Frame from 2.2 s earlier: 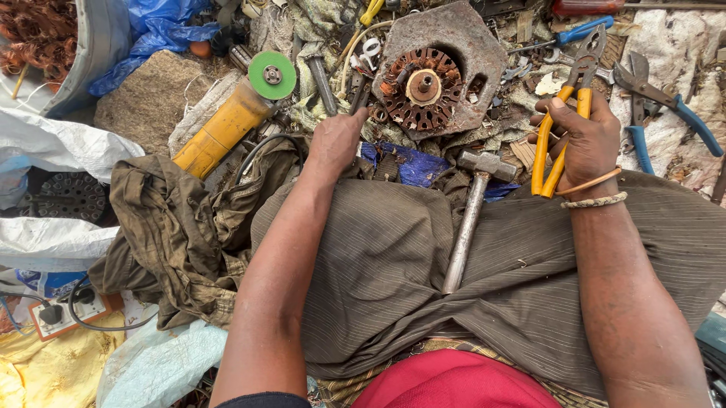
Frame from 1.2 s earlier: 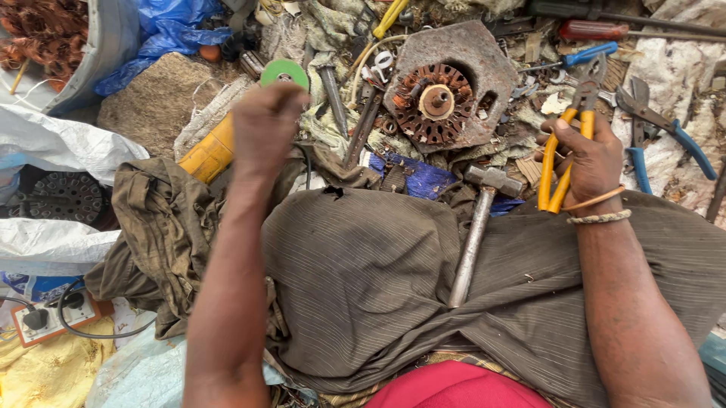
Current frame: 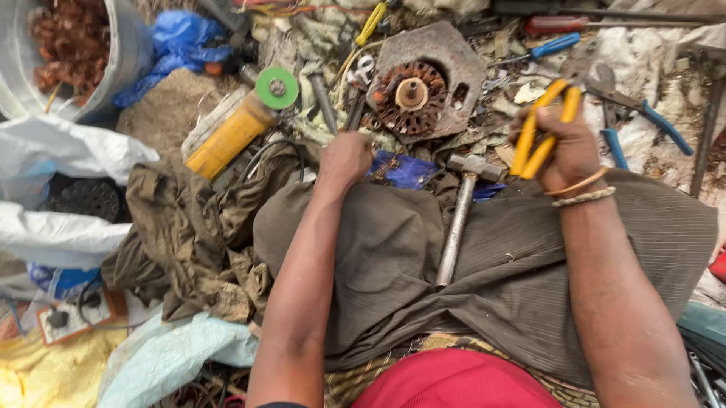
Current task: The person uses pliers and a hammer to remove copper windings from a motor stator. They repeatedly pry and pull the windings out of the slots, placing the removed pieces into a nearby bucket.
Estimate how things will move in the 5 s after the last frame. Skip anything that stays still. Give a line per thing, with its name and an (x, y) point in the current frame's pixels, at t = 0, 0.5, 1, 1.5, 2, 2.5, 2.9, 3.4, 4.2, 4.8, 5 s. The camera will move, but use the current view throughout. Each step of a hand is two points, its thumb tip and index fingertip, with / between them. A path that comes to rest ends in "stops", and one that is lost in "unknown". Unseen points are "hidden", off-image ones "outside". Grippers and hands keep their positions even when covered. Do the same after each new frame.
yellow-handled pliers: (559, 100) (512, 108) (506, 140) (501, 130) (481, 144) (467, 168) (440, 168) (488, 129) (514, 123) (494, 118) (485, 127)
round motor stator with copper windings: (408, 100) (413, 100) (420, 95) (424, 92) (423, 90) (411, 96) (411, 96) (411, 96) (418, 93) stops
left hand: (374, 148)/(371, 150) (422, 97)/(420, 82) (434, 95)/(432, 80) (444, 92)/(437, 77) (439, 97)/(438, 81) (430, 107)/(425, 106) (397, 91)/(398, 115) unknown
right hand: (538, 113)/(552, 91) (506, 123)/(498, 109) (530, 165)/(494, 126) (519, 142)/(485, 112) (490, 159)/(499, 149) (478, 189)/(477, 161) (434, 186)/(426, 161) (495, 136)/(479, 128) (533, 147)/(507, 105) (508, 131)/(480, 99) (501, 135)/(496, 112)

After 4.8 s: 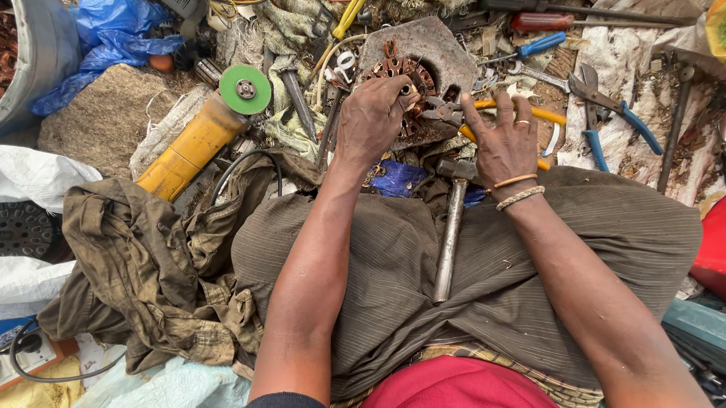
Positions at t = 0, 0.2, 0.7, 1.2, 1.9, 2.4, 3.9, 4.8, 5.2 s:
yellow-handled pliers: (479, 118) (468, 126) (511, 113) (416, 187) (443, 172) (449, 175) (519, 107) (496, 114) (497, 89)
left hand: (412, 97)/(407, 79) (413, 98)/(407, 80) (414, 94)/(405, 75) (397, 111)/(381, 148) (399, 146)/(395, 158) (414, 161)/(417, 148) (401, 98)/(374, 76) (399, 106)/(407, 99) (406, 106)/(410, 98)
right hand: (492, 131)/(466, 98) (484, 134)/(479, 110) (487, 136)/(496, 145) (412, 207)/(404, 201) (456, 207)/(418, 172) (461, 210)/(422, 167) (507, 122)/(503, 107) (515, 126)/(473, 100) (509, 97)/(459, 83)

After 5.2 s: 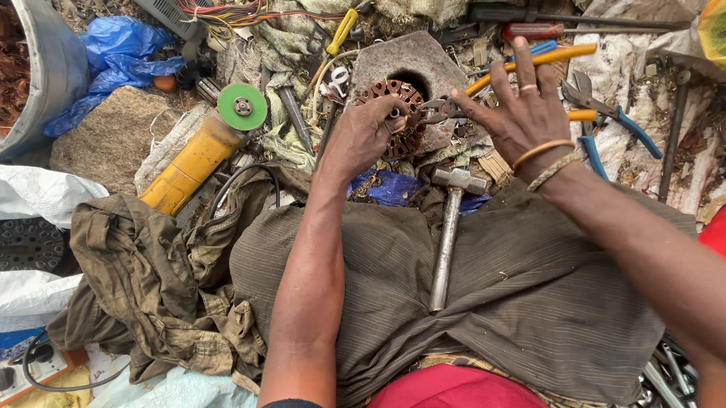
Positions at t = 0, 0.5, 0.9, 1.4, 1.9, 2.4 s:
yellow-handled pliers: (490, 97) (527, 93) (500, 98) (493, 96) (498, 95) (500, 90)
round motor stator with copper windings: (391, 116) (388, 116) (377, 111) (378, 117) (384, 126) (384, 126)
left hand: (399, 117)/(403, 109) (422, 118)/(420, 93) (409, 116)/(413, 103) (417, 127)/(411, 95) (426, 81)/(427, 76) (424, 63)/(434, 63)
right hand: (503, 105)/(453, 93) (536, 109)/(507, 68) (491, 126)/(501, 74) (484, 120)/(495, 69) (487, 119)/(500, 68) (489, 118)/(502, 67)

